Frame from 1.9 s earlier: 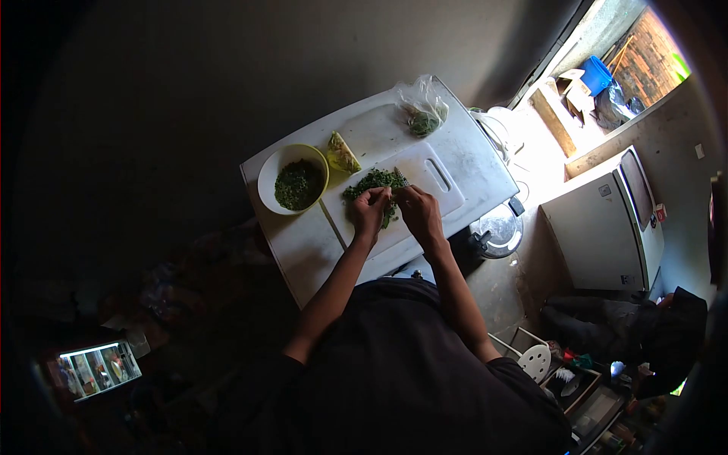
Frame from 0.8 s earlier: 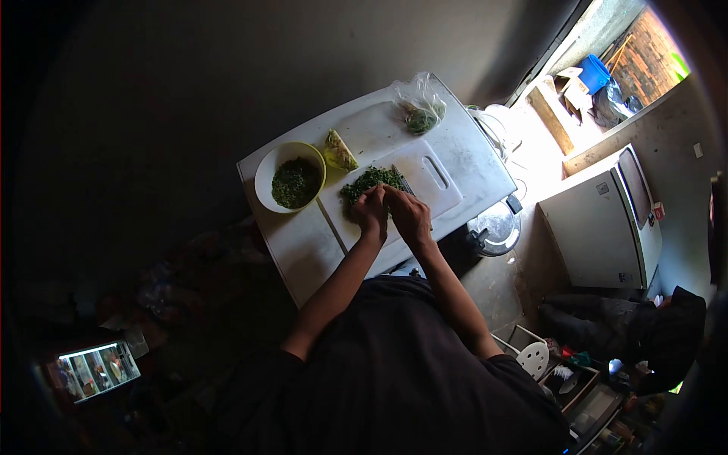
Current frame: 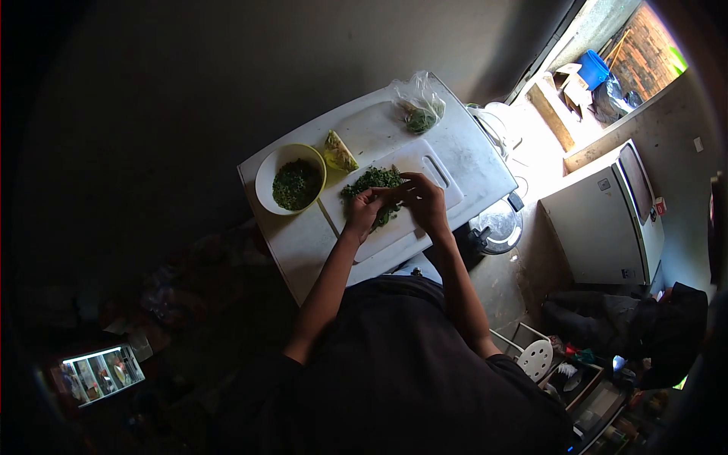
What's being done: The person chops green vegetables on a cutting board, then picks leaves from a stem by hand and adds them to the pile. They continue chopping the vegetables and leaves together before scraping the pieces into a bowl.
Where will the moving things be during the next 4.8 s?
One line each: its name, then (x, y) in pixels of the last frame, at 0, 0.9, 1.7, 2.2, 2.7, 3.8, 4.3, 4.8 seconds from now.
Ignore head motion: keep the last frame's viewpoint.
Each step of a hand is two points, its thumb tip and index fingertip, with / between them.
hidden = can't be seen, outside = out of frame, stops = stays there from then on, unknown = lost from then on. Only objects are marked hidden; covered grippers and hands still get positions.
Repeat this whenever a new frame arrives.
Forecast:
small kitchen knife: hidden hidden hidden (412, 196) (408, 189) (374, 228) (369, 228) (367, 231)
bunch of green leaves: (384, 212) (378, 219) (377, 221) (381, 224) (362, 230) (343, 225) stops
left hand: (385, 191)/(391, 187) (381, 203)/(390, 202) (387, 203)/(394, 207) (387, 210)/(390, 210) (366, 212)/(367, 213) (348, 214)/(347, 216) stops
right hand: (402, 191)/(401, 175) (396, 201)/(392, 179) (402, 200)/(397, 201) (414, 204)/(418, 200) (410, 204)/(417, 197) (381, 234)/(383, 229) (379, 238)/(383, 231) (382, 242)/(371, 226)

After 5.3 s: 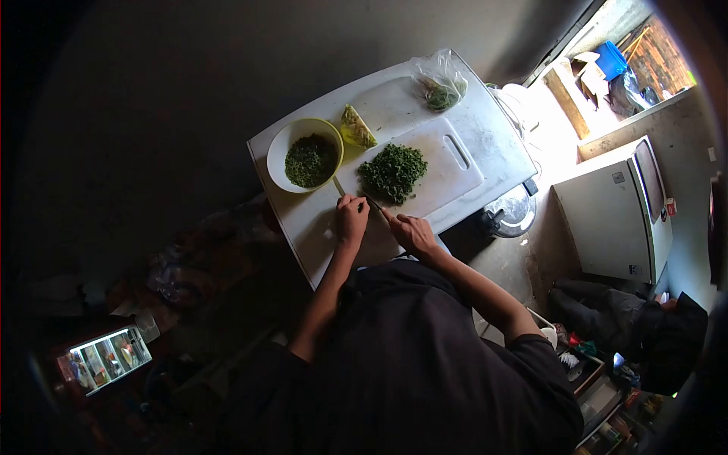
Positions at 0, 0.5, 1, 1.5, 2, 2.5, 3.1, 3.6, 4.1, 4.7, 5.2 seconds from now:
small kitchen knife: (381, 210) (383, 204) (384, 210) (389, 211) (387, 205) (388, 208) (385, 209) (387, 205) (391, 208) (387, 203) (395, 205)
right hand: (397, 225)/(385, 206) (398, 218)/(386, 199) (401, 224)/(387, 206) (404, 221)/(388, 207) (404, 211)/(387, 201) (404, 214)/(386, 202) (401, 220)/(386, 204) (404, 218)/(389, 201) (407, 216)/(389, 200) (404, 209)/(386, 197) (411, 209)/(392, 198)

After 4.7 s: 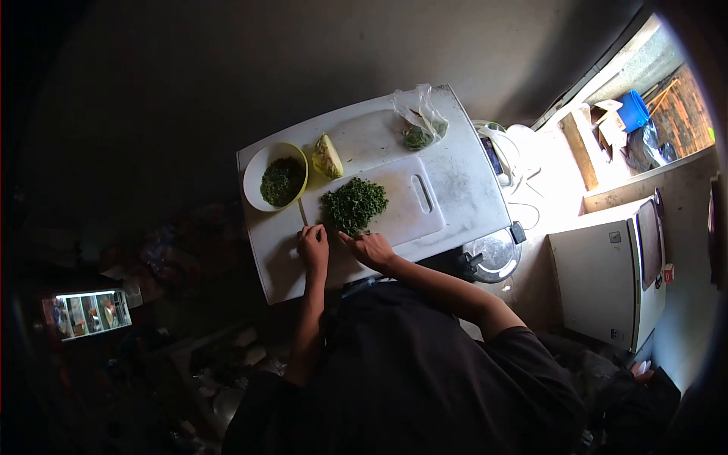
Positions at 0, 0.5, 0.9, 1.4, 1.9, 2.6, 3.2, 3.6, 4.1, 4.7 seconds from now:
right hand: (355, 242)/(340, 228) (361, 243)/(345, 230) (360, 250)/(346, 235) (358, 248)/(343, 232) (361, 249)/(344, 234) (363, 254)/(348, 239) (358, 249)/(342, 235) (358, 251)/(345, 235) (361, 258)/(347, 241) (359, 251)/(343, 236)

